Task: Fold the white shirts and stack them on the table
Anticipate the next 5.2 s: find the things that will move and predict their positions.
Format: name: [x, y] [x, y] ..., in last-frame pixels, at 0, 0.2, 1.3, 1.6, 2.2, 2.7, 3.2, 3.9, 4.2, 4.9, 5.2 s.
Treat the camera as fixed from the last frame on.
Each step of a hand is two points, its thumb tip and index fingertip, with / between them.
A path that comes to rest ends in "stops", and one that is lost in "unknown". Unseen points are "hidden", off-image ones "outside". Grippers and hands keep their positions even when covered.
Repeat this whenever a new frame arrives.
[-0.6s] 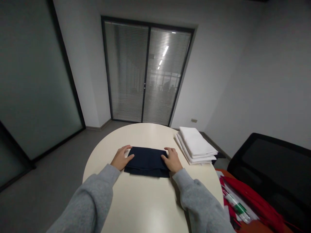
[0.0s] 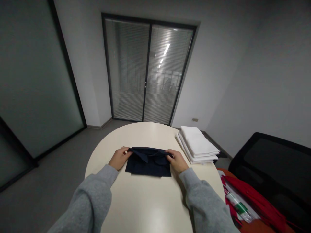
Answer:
navy blue button-up shirt: [149, 161] [149, 160] [150, 160] [152, 155] [151, 170] stops
left hand: [132, 152]/[134, 152] [136, 137]/[137, 137] [145, 156]/[144, 152] [147, 150]/[146, 147] [138, 213]/[140, 207] [147, 206]/[146, 184] [141, 181]/[143, 170] [115, 188]/[119, 175] [122, 178]/[125, 168] [134, 146]/[133, 146] [141, 135]/[141, 133]
right hand: [168, 158]/[163, 155] [169, 141]/[167, 139] [157, 158]/[158, 153] [157, 153]/[158, 149] [161, 219]/[160, 210] [155, 211]/[152, 190] [161, 186]/[162, 185] [188, 192]/[188, 193] [186, 188]/[185, 186] [172, 157]/[170, 157] [165, 144]/[165, 139]

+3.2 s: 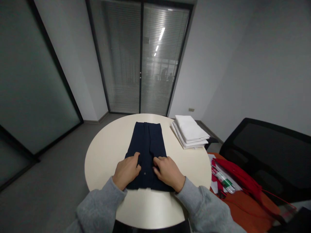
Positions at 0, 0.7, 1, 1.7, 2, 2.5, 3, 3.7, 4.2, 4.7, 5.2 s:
navy blue button-up shirt: [147, 154] [146, 155] [146, 156] [148, 157] [149, 156] [148, 154] [148, 152] [147, 144] [147, 167] [147, 169] [147, 171]
left hand: [138, 165]/[139, 155] [114, 171]/[117, 161] [119, 162]/[122, 154] [130, 135]/[130, 136] [136, 125]/[137, 123] [145, 142]/[144, 135] [128, 172]/[134, 168] [137, 135]/[138, 134] [126, 163]/[127, 153] [129, 192]/[121, 170] [122, 204]/[124, 188]
right hand: [155, 168]/[156, 166] [179, 171]/[179, 171] [177, 167]/[176, 166] [166, 143]/[164, 143] [160, 132]/[160, 127] [156, 149]/[155, 143] [169, 179]/[162, 173] [170, 140]/[167, 136] [167, 156]/[168, 148] [172, 182]/[179, 165] [168, 202]/[165, 183]

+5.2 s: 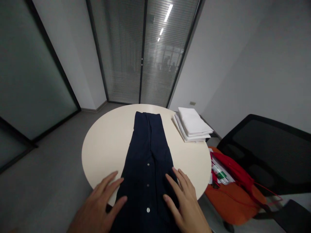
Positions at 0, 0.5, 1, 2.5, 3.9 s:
navy blue button-up shirt: [148, 163] [147, 161] [147, 156] [147, 157] [146, 150]
left hand: [121, 195]/[124, 179] [145, 152]/[146, 141] [141, 143]/[142, 134] [127, 211]/[129, 197] [127, 189]/[127, 169]
right hand: [168, 195]/[166, 176] [151, 165]/[151, 151] [155, 159]/[155, 147] [162, 224]/[162, 204] [161, 194]/[162, 175]

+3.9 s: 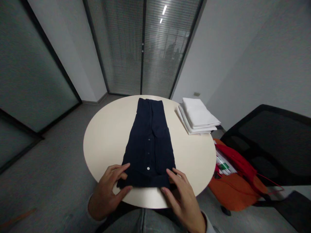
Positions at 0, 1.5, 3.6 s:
navy blue button-up shirt: [149, 144] [149, 138] [151, 155]
left hand: [130, 182]/[130, 163] [131, 170]/[137, 161] [120, 196]/[137, 190]
right hand: [165, 187]/[165, 169] [169, 177]/[160, 162] [182, 203]/[168, 191]

